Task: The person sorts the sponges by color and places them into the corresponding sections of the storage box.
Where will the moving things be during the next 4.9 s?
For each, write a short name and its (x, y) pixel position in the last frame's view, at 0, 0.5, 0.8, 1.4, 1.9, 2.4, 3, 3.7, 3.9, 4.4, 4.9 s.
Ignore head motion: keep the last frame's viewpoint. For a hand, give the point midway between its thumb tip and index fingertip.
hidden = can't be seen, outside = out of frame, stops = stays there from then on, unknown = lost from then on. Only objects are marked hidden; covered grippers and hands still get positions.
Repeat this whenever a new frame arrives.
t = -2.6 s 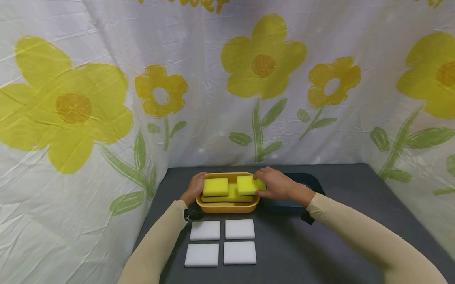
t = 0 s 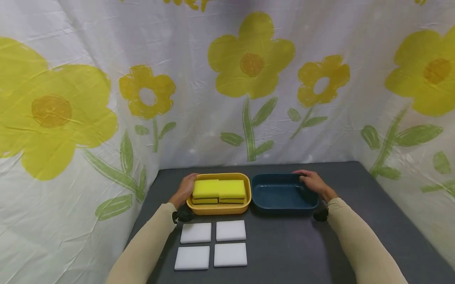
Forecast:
white sponge: (231, 230) (231, 230) (231, 230) (231, 230) (231, 230) (232, 230) (232, 230) (233, 229) (238, 228) (260, 203) (281, 192)
left hand: (194, 175) (195, 175) (191, 171) (197, 177) (221, 219) (226, 229) (224, 229) (226, 228) (231, 227) (251, 203) (272, 192)

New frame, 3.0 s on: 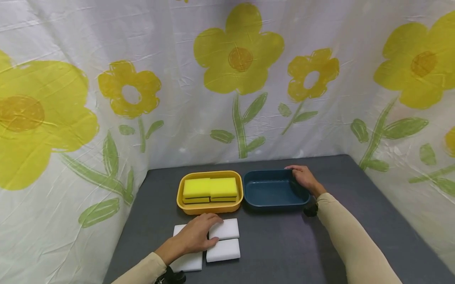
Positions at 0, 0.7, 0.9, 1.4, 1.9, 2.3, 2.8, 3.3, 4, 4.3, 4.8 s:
white sponge: (225, 229) (226, 228) (231, 227) (252, 201) (273, 189) (282, 186) (287, 187) (288, 191) stops
left hand: (217, 229) (219, 228) (223, 227) (243, 201) (264, 189) (273, 186) (277, 187) (279, 191) (280, 187) (279, 188) (272, 202)

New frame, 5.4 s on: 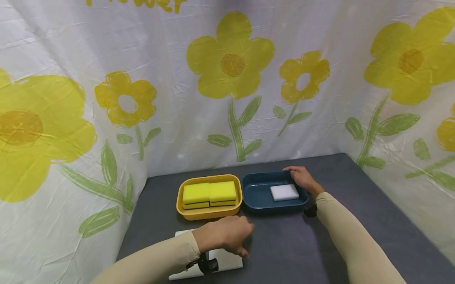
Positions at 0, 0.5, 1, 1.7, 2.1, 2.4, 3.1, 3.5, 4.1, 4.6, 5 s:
white sponge: (227, 261) (227, 261) (231, 258) (237, 239) (254, 208) (268, 197) (281, 189) (287, 190) (289, 190) (285, 190) (285, 190)
left hand: (244, 245) (222, 256) (217, 261) (225, 240) (245, 210) (258, 198) (270, 192) (276, 191) (279, 189) (274, 189) (263, 193)

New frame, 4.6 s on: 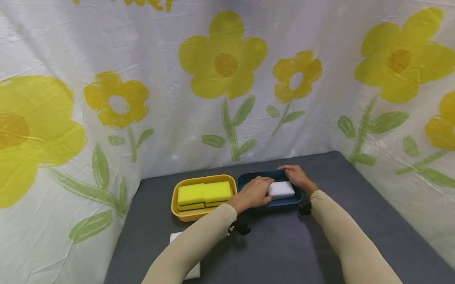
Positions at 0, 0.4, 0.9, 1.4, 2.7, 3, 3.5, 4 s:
white sponge: (175, 237) (175, 237) (175, 237) (175, 237) (185, 242) (193, 233) (226, 203) (252, 193)
left hand: (269, 188) (258, 192) (229, 210) (200, 234) (178, 242) (185, 233) (217, 204) (241, 194)

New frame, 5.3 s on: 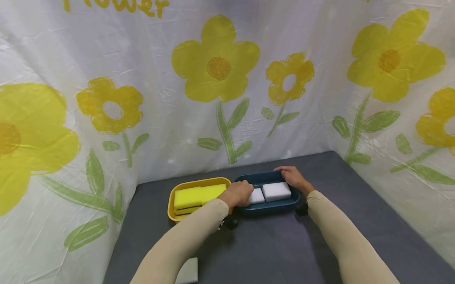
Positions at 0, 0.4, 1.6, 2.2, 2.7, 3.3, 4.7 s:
white sponge: (189, 271) (189, 271) (189, 271) (189, 271) (188, 266) (229, 203) hidden
left hand: (245, 197) (244, 196) (210, 225) (179, 270) (182, 268) (224, 205) unknown

